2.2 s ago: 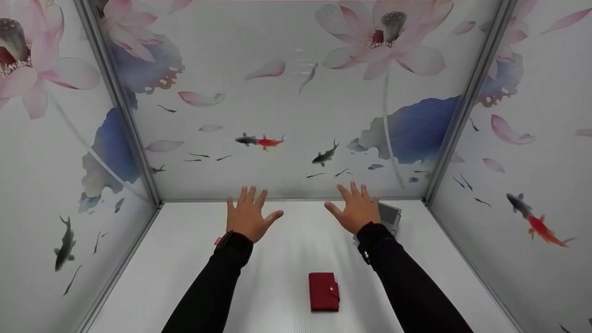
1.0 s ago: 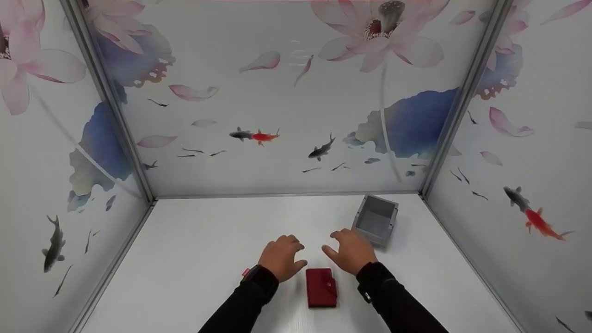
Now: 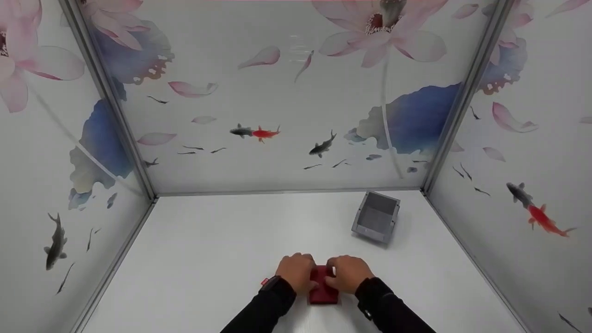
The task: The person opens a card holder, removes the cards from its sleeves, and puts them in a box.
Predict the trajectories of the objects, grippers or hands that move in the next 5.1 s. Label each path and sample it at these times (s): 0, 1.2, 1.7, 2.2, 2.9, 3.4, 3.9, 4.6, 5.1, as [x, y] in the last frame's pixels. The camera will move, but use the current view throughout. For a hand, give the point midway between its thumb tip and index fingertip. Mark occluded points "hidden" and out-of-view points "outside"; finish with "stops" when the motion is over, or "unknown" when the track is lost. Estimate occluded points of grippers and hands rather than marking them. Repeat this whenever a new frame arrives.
left hand: [319, 278] [316, 275] [317, 277] [319, 280] [319, 275] [321, 280] [324, 281] [323, 282] [340, 295]
right hand: [332, 276] [327, 281] [328, 281] [327, 279] [331, 276] [333, 277] [344, 278] [350, 286] [350, 286]

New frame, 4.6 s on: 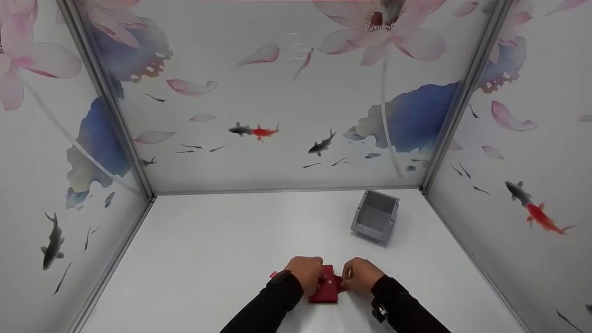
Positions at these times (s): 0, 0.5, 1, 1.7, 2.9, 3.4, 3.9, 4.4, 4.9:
red card holder: [326, 285] [333, 288] [334, 288] [321, 285] [322, 286] [321, 286] [314, 284] stops
left hand: [322, 281] [340, 293] [338, 291] [309, 276] [316, 283] [321, 281] [304, 283] [299, 286] [308, 291]

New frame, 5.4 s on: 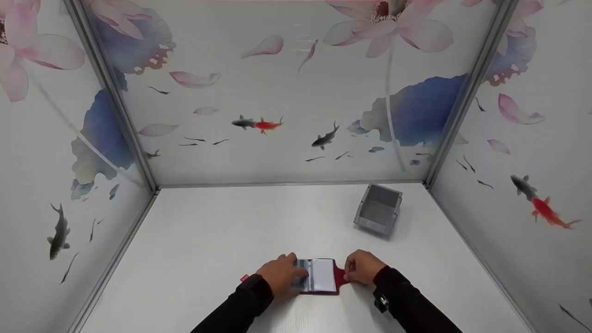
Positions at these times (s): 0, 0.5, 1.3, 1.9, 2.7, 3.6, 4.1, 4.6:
right hand: [351, 277] [351, 277] [324, 262] [314, 269] [314, 270] [316, 272] [319, 272] [323, 268]

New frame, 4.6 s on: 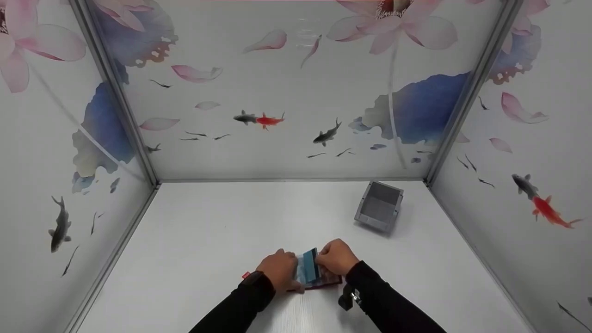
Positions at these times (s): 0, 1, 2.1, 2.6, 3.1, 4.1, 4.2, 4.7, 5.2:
blue card with black stripe: [310, 265] [326, 248] [366, 216] [372, 206] [375, 202] [370, 207] stops
right hand: [323, 264] [337, 245] [376, 215] [383, 208] [386, 205] [383, 203] [382, 203] [378, 206] [377, 207]

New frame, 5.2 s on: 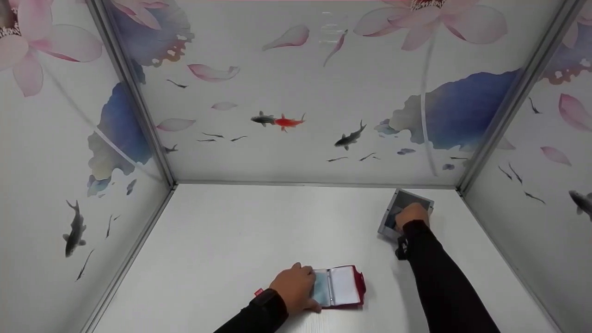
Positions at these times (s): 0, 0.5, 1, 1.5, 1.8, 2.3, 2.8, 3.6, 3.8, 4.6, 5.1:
red card holder: [334, 288] [333, 287] [333, 287] [333, 287] [333, 287] [327, 292] [324, 290] [321, 288] [321, 288] [326, 291] [331, 290]
right hand: [404, 220] [403, 221] [401, 217] [377, 224] [357, 244] [328, 283] [323, 291] [318, 284] [319, 282] [326, 272] [345, 269]

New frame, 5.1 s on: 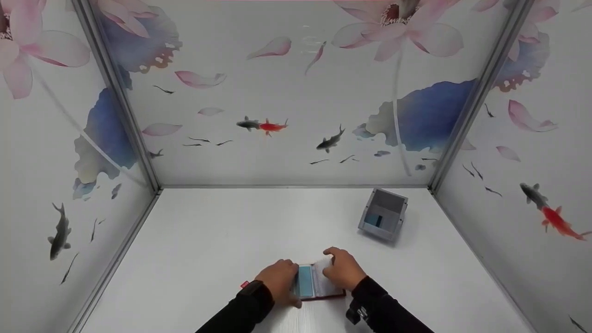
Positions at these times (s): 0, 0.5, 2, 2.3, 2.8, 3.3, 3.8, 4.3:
right hand: [328, 262] [328, 271] [314, 273] [313, 272] [314, 274] [313, 277] [316, 276] [324, 273]

